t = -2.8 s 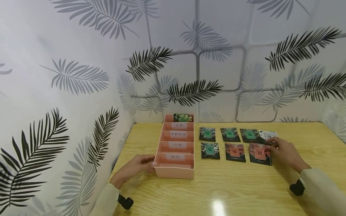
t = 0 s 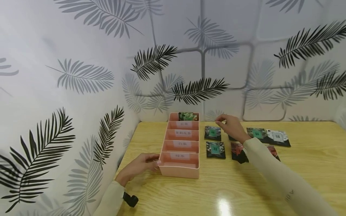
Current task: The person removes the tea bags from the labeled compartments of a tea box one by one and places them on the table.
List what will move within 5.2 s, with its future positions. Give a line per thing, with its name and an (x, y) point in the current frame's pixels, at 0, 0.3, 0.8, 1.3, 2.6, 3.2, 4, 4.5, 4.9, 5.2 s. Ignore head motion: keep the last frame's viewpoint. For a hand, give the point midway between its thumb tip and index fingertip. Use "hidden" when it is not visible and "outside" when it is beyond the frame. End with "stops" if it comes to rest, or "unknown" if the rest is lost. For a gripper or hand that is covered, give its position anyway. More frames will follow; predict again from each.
green and black tea bag: (190, 116) (190, 116) (190, 116) (190, 116) (189, 113) (198, 117) (221, 126) (233, 130) (246, 134) (257, 139)
right hand: (213, 121) (203, 117) (194, 116) (192, 117) (195, 109) (204, 113) (226, 120) (238, 125) (249, 127) (259, 129)

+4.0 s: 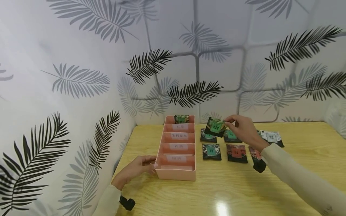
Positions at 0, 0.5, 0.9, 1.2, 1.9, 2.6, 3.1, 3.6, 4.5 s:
green and black tea bag: (216, 127) (228, 131) (239, 135) (250, 140) (274, 147) (290, 154) (288, 157) (287, 157) (282, 156)
right hand: (221, 122) (233, 126) (243, 128) (253, 130) (275, 135) (287, 140) (284, 143) (282, 144) (274, 135)

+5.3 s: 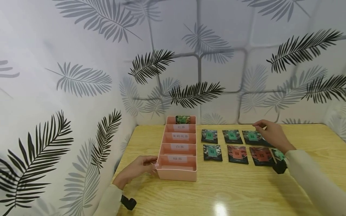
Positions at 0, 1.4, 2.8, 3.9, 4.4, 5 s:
green and black tea bag: (183, 120) (183, 120) (183, 120) (186, 116) (191, 115) (201, 118)
right hand: (248, 125) (199, 117) (186, 117) (191, 112) (197, 110) (207, 113)

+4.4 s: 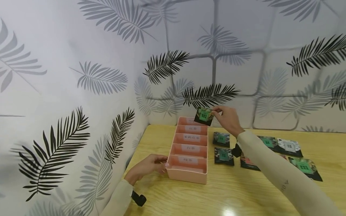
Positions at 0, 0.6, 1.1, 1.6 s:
green and black tea bag: (204, 116) (214, 120) (221, 127) (226, 138)
right hand: (209, 111) (220, 115) (226, 121) (232, 132)

